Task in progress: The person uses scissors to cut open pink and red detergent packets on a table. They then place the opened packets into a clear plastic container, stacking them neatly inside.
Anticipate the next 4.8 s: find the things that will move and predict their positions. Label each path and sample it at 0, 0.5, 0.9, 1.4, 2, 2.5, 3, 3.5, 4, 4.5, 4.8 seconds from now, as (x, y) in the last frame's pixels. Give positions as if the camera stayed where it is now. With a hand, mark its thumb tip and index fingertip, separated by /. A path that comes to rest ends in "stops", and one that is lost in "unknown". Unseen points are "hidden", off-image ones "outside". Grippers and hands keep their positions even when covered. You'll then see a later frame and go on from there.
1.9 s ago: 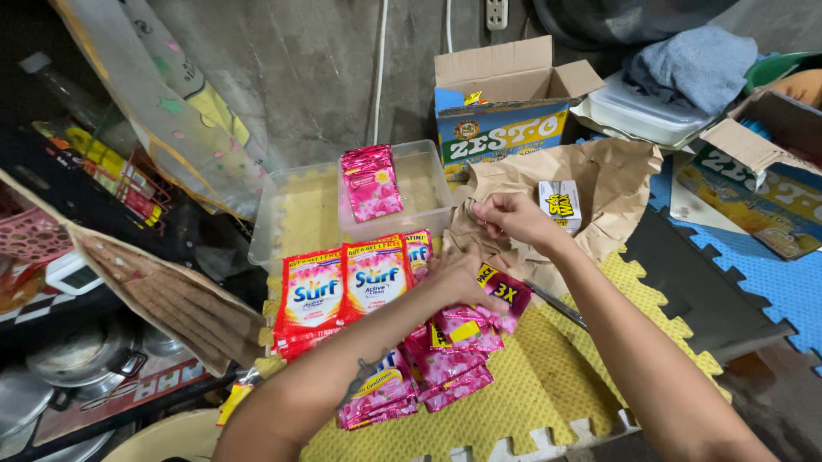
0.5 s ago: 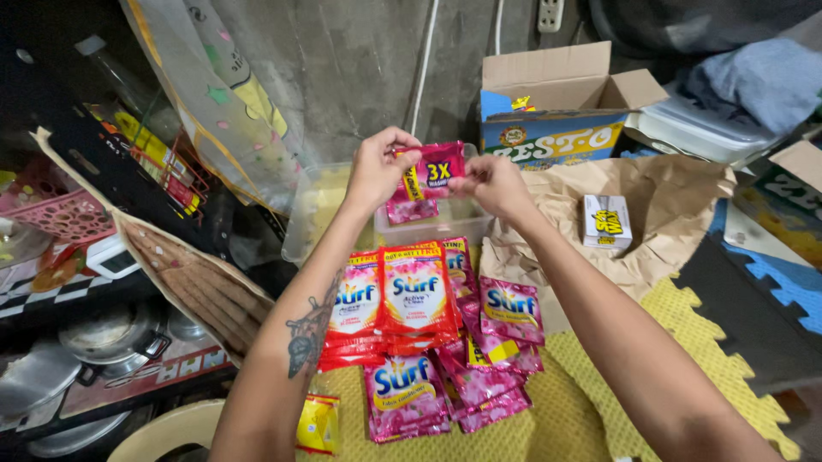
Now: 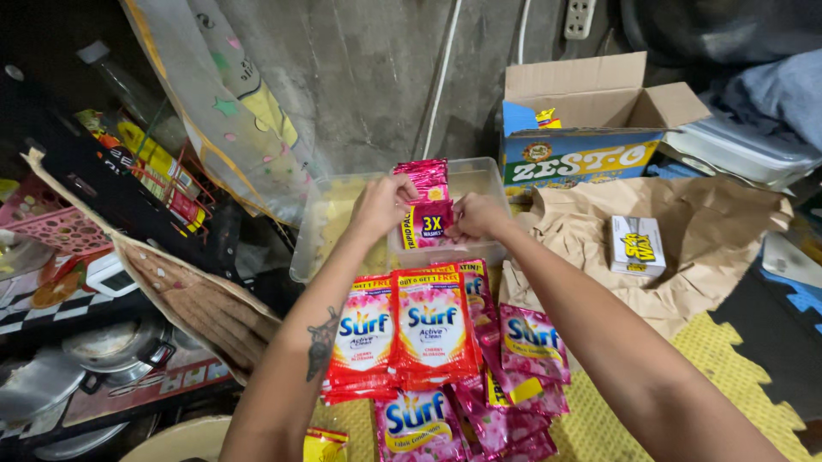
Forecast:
pink 3X washes sachet: (429, 225) (422, 206) (422, 200) (422, 201) (440, 228) (440, 228) (440, 228) (440, 228) hidden hidden hidden
pink Surf fabric conditioner sachet: (533, 343) (533, 343) (533, 343) (533, 343) (533, 343) (547, 317) (504, 228) (463, 198) (423, 220) (424, 212) (424, 212)
left hand: (401, 205)/(410, 194) (438, 245)/(438, 248) (438, 240)/(439, 242) (430, 243)/(427, 242) (499, 258)/(510, 254) (537, 328)/(541, 297) (505, 223)/(494, 204) (440, 177)/(439, 174) (404, 213)/(412, 203) (429, 245)/(425, 247) (430, 240)/(444, 236)
right hand: (447, 232)/(459, 233) (447, 225)/(455, 224) (451, 226)/(454, 223) (438, 234)/(445, 236) (497, 189)/(497, 208) (542, 223)/(544, 243) (524, 246)/(521, 225) (483, 210)/(492, 214) (449, 227)/(450, 226) (444, 224)/(457, 222) (438, 225)/(447, 232)

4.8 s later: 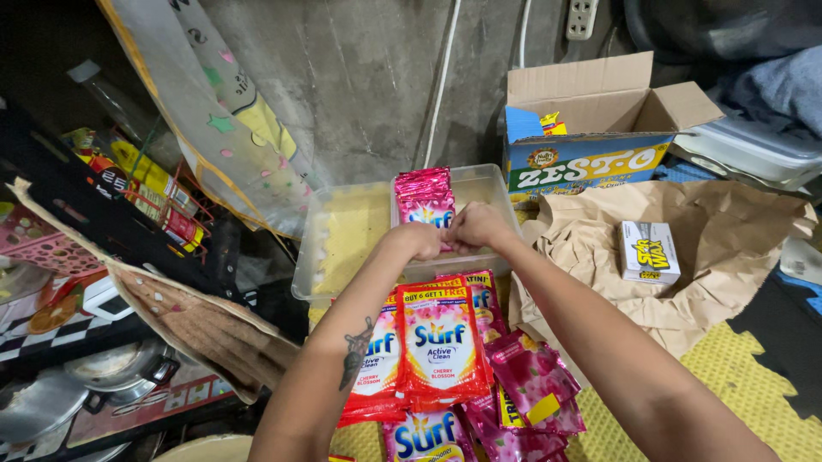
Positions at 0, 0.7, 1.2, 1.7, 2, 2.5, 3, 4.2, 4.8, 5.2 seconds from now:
pink floral sachet: (532, 376) (532, 376) (532, 376) (538, 377) (538, 355) (506, 255) (479, 206) (419, 219) (425, 222) (428, 220)
left hand: (434, 250)/(449, 245) (429, 250)/(428, 249) (431, 248)/(430, 248) (538, 393)/(541, 315) (540, 354)/(540, 328) (486, 240)/(483, 231) (470, 225)/(458, 202) (461, 244)/(448, 249) (464, 248)/(436, 249) (466, 251)/(445, 247)
right hand: (443, 235)/(452, 242) (437, 227)/(428, 210) (456, 216)/(455, 189) (529, 217)/(522, 205) (561, 235)/(547, 231) (527, 263)/(525, 238) (501, 219)/(507, 210) (450, 228)/(454, 208) (447, 215)/(460, 196) (445, 230)/(439, 205)

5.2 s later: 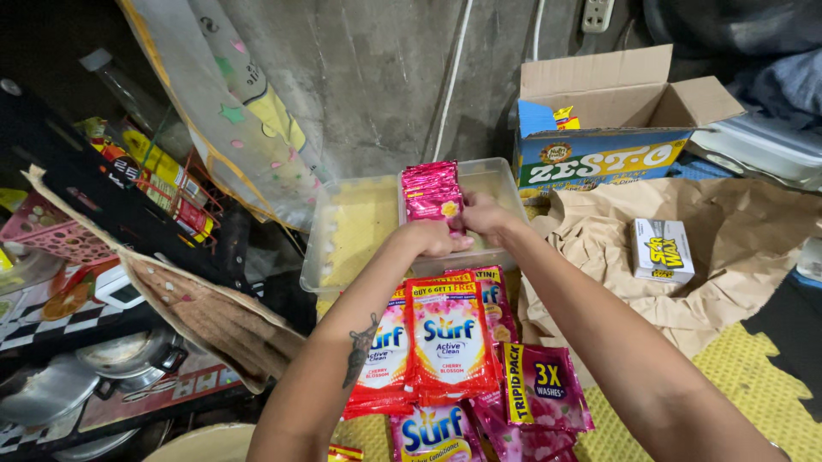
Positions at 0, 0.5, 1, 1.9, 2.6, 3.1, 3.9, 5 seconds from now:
pink floral sachet: (434, 212) (433, 209) (440, 238) (440, 238) (440, 238) hidden hidden hidden
pink 3X washes sachet: (546, 386) (546, 386) (549, 393) (528, 270) (465, 201) (439, 233) (439, 222) (441, 219)
left hand: (472, 243)/(450, 239) (465, 236)/(453, 235) (521, 402)/(516, 342) (490, 229)/(495, 219) (445, 200)/(436, 179) (420, 222)/(429, 209) (440, 242)/(436, 244) (451, 246)/(448, 240)
right hand: (452, 222)/(446, 197) (462, 213)/(466, 180) (529, 213)/(534, 248) (534, 281)/(517, 253) (472, 201)/(472, 198) (458, 233)/(467, 224) (454, 226)/(464, 192) (448, 223)/(450, 175)

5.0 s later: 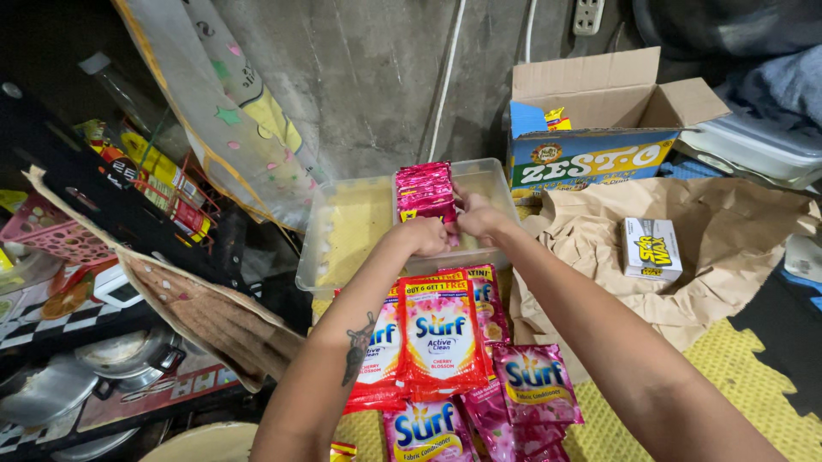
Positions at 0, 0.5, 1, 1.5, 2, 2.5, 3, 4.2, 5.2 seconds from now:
pink 3X washes sachet: (437, 223) (442, 250) (442, 250) (442, 250) (442, 250) (442, 250) hidden hidden hidden
pink Surf fabric conditioner sachet: (537, 382) (537, 382) (544, 383) (531, 272) (511, 253) (448, 203) (437, 226) (439, 225) (427, 242)
left hand: (448, 250)/(445, 244) (461, 240)/(460, 236) (514, 385)/(523, 339) (518, 245)/(514, 236) (499, 232)/(481, 210) (426, 200)/(417, 187) (434, 251)/(449, 253) (454, 248)/(446, 246) (437, 230)/(449, 221)
right hand: (445, 227)/(448, 180) (462, 212)/(467, 173) (542, 251)/(536, 236) (561, 287)/(547, 254) (518, 268)/(512, 239) (466, 211)/(482, 207) (459, 244)/(459, 225) (454, 232)/(462, 190) (495, 233)/(487, 211)

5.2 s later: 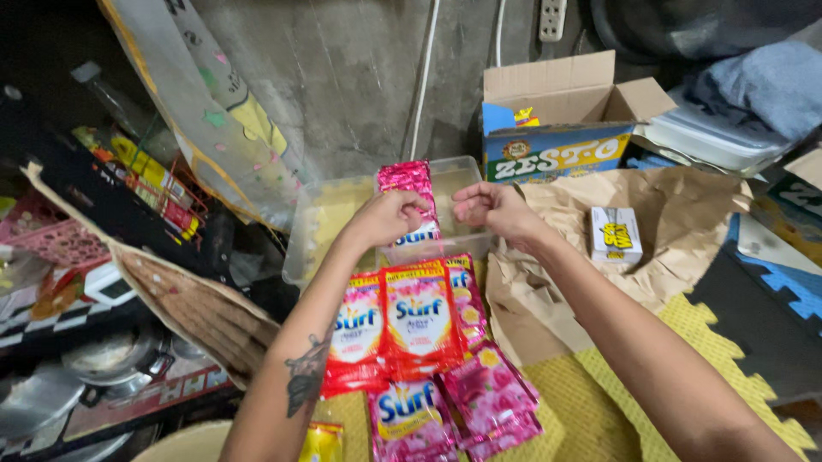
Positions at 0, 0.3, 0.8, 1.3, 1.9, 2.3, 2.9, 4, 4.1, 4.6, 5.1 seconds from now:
red Surf detergent packet: (419, 314) (412, 314) (417, 318) (395, 236) (305, 182) (328, 185) (330, 185) (307, 182) (311, 185) (310, 184) (299, 190)
left hand: (413, 220)/(423, 212) (421, 306)/(430, 255) (413, 287)/(405, 267) (384, 216)/(377, 192) (301, 184)/(295, 161) (326, 181)/(330, 168) (343, 185)/(344, 160) (293, 178)/(282, 173) (295, 179)/(285, 174) (300, 172)/(297, 158) (321, 195)/(325, 176)
right hand: (466, 221)/(459, 201) (471, 231)/(470, 243) (445, 279)/(446, 264) (405, 238)/(403, 217) (379, 210)/(384, 186) (379, 221)/(376, 205) (382, 227)/(377, 210) (360, 270)/(363, 252) (356, 282)/(369, 266) (367, 270)/(376, 262) (375, 263)/(370, 253)

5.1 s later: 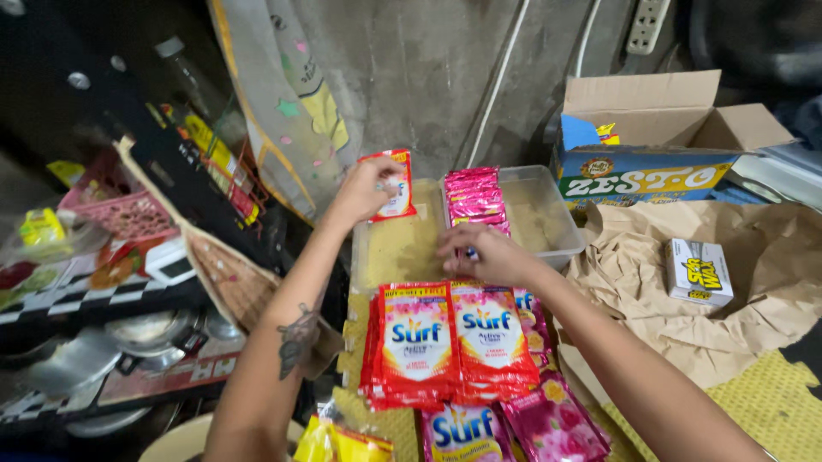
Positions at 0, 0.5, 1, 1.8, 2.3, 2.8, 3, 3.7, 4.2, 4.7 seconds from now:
red Surf detergent packet: (390, 186) (386, 160) stops
red Surf detergent packet: (416, 336) (413, 332) (438, 297) (401, 204) (386, 187) (392, 186) (384, 184) (375, 185) (386, 215) (386, 215)
left hand: (393, 191)/(399, 171) (410, 306)/(411, 278) (429, 239)/(424, 235) (386, 176)/(383, 167) (366, 169)/(368, 158) (371, 174)/(385, 159) (402, 229)/(405, 227) (384, 224)/(397, 219) (413, 287)/(406, 273) (410, 323)/(409, 289)
right hand: (448, 269)/(442, 257) (454, 264)/(456, 267) (444, 297)/(442, 262) (445, 246)/(447, 218) (453, 246)/(447, 223) (449, 248)/(443, 227) (446, 248)/(442, 229) (425, 262)/(425, 257) (427, 279)/(425, 272) (434, 274)/(431, 269)

